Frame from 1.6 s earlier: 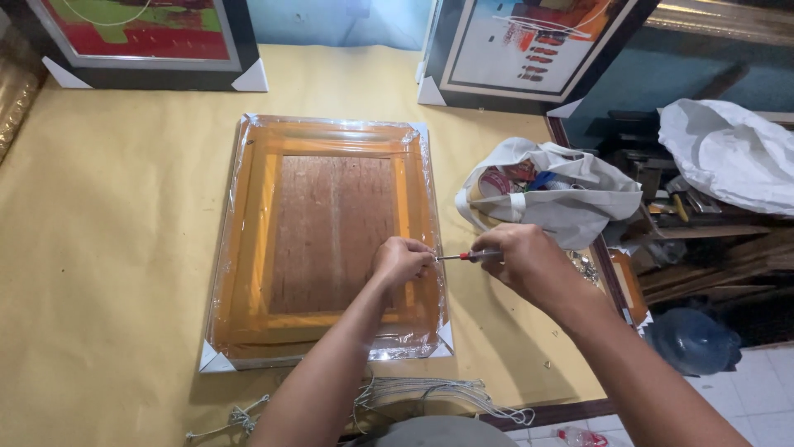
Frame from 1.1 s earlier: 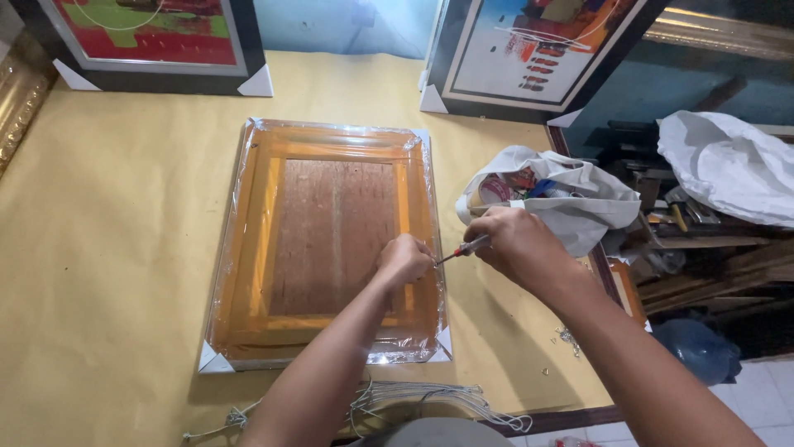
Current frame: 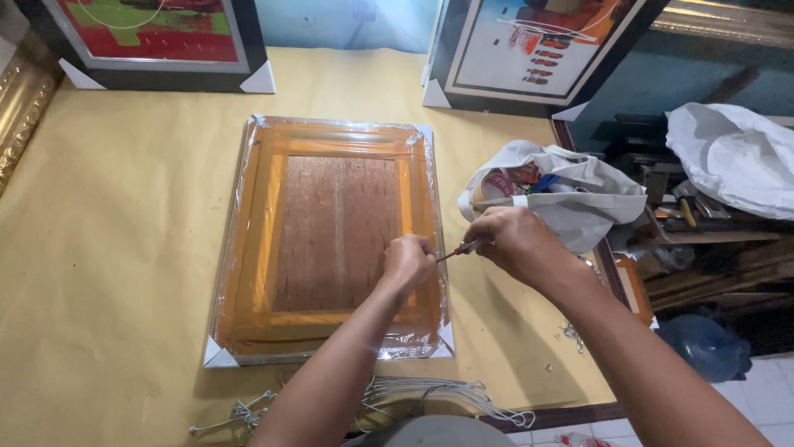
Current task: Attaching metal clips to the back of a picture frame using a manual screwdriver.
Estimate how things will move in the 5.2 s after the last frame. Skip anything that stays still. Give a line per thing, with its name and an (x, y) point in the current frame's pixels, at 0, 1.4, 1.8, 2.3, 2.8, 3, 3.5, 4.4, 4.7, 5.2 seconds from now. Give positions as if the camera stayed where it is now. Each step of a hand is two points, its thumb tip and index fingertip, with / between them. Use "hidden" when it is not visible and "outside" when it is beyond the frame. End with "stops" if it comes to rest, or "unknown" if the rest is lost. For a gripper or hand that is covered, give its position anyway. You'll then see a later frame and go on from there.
left hand: (427, 256)/(436, 257) (432, 262)/(434, 255) (432, 261)/(430, 255) (432, 263)/(438, 257) (438, 273)/(436, 265) stops
right hand: (479, 251)/(466, 244) (491, 250)/(489, 223) (475, 221)/(486, 235) (472, 237)/(481, 256) (481, 248)/(470, 248) (473, 227)/(495, 238) (466, 237)/(480, 254) (505, 256)/(466, 245) (468, 236)/(482, 254) (467, 237)/(474, 245)

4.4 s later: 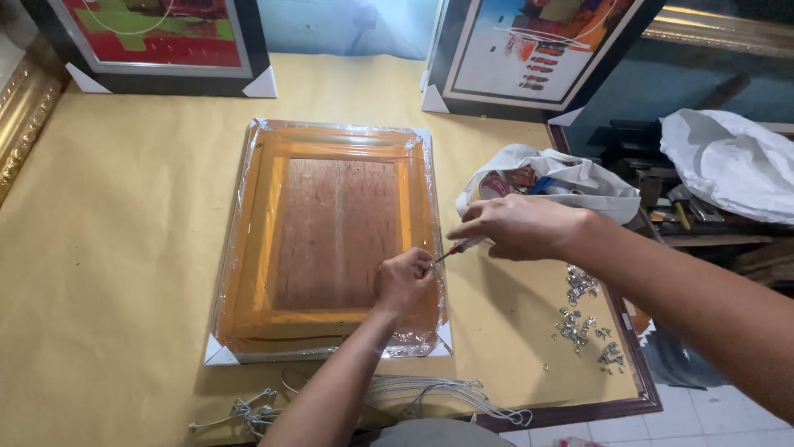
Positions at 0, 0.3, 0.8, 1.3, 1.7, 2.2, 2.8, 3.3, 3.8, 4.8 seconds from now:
screwdriver with clear and red handle: (465, 245) (460, 248) (457, 246) (456, 245) (457, 245) (460, 240) (460, 238) (460, 235) (453, 239) (449, 238)
right hand: (497, 252)/(459, 242) (461, 233)/(474, 251) (460, 234)/(467, 242) (463, 234)/(469, 246) (487, 233)/(457, 247) (459, 222)/(480, 237) (460, 217)/(485, 231) (461, 213)/(485, 228) (451, 220)/(469, 234) (479, 220)/(451, 237)

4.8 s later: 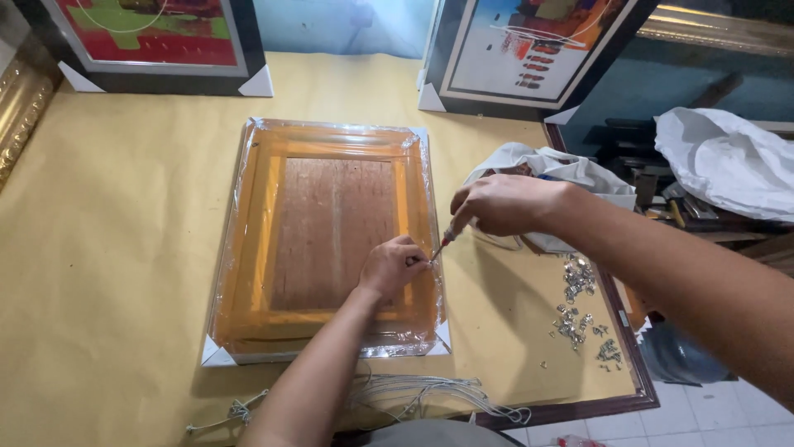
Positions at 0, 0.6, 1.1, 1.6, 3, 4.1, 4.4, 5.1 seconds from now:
right hand: (480, 217)/(453, 234) (465, 237)/(463, 215) (459, 214)/(483, 229) (460, 223)/(463, 238) (459, 224)/(481, 239) (476, 226)/(460, 238) (456, 222)/(473, 221) (469, 245)/(475, 223)

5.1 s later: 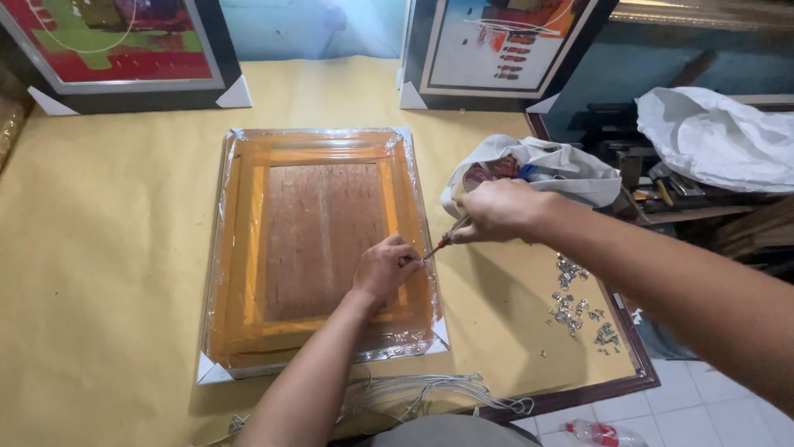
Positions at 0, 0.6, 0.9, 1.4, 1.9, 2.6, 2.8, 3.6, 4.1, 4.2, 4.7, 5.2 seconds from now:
right hand: (454, 243)/(459, 220) (432, 222)/(461, 218) (452, 228)/(441, 242) (465, 224)/(446, 231) (435, 223)/(460, 223) (473, 228)/(444, 223) (454, 226)/(443, 240) (451, 219)/(462, 229) (443, 228)/(436, 238) (442, 221)/(446, 228) (461, 224)/(453, 243) (477, 232)/(445, 230)

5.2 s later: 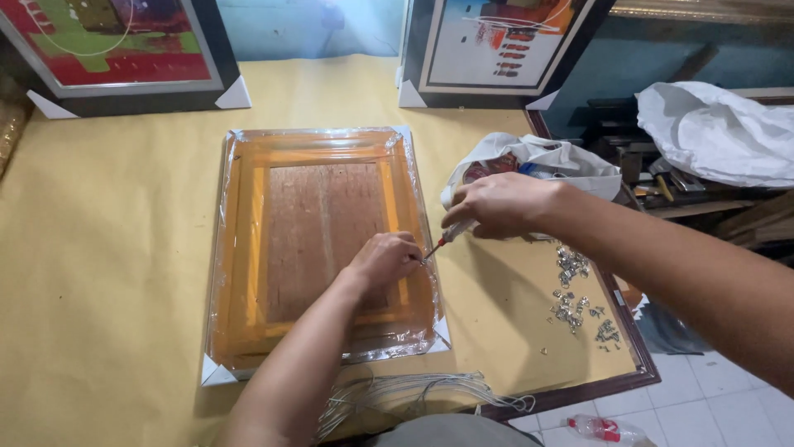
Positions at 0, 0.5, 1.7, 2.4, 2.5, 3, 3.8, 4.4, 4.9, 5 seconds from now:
right hand: (477, 230)/(445, 229) (453, 230)/(447, 220) (455, 231)/(446, 245) (458, 230)/(449, 244) (458, 231)/(451, 244) (462, 233)/(451, 248) (465, 235)/(451, 248) (430, 221)/(455, 231) (440, 230)/(441, 231) (450, 217)/(457, 223)

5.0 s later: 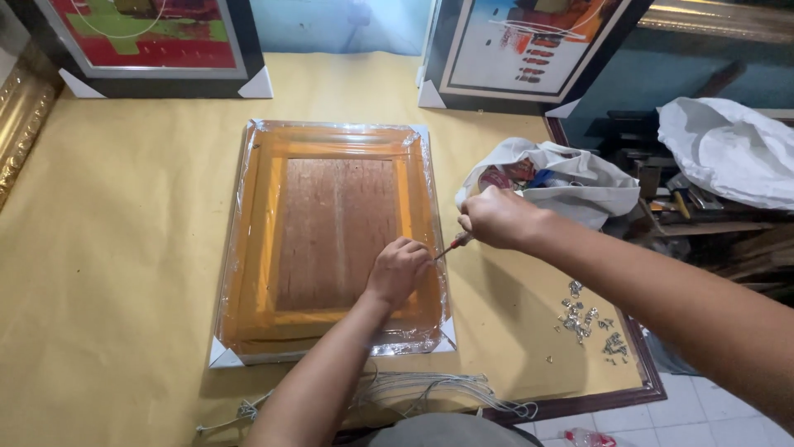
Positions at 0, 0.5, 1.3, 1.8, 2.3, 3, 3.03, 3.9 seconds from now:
right hand: (463, 220)/(470, 226) (457, 217)/(473, 228) (456, 228)/(488, 225) (460, 217)/(474, 226) (461, 228)/(455, 237) (469, 228)/(466, 230) (468, 228)/(470, 231) (483, 242)/(476, 214)

